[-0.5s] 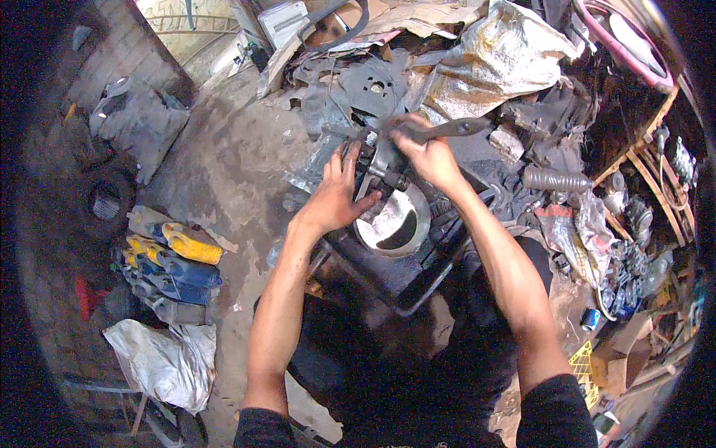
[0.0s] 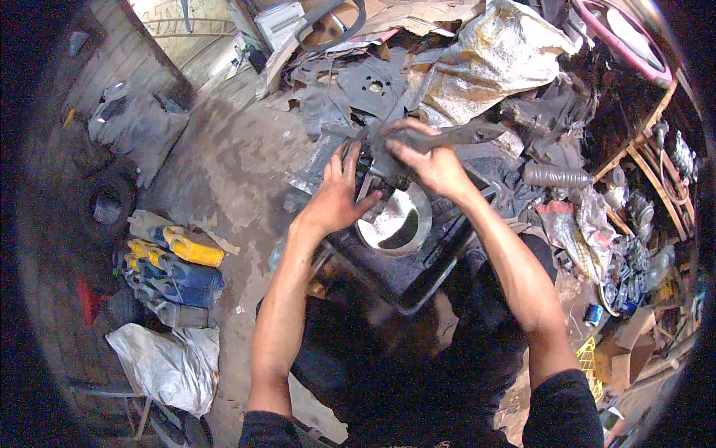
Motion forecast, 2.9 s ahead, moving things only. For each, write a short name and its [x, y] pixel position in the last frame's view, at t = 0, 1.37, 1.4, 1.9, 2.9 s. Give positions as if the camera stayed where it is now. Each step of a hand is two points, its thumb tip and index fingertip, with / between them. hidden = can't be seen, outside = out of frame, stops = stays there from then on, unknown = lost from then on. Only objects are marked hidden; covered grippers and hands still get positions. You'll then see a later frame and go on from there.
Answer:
dark gray rubber strip: [432, 140] [429, 169] [428, 171] [423, 176] [423, 160]
right hand: [393, 145]/[392, 129] [398, 155]/[402, 138] [394, 163]/[397, 142] [389, 168]/[390, 144] [391, 158]/[387, 142]

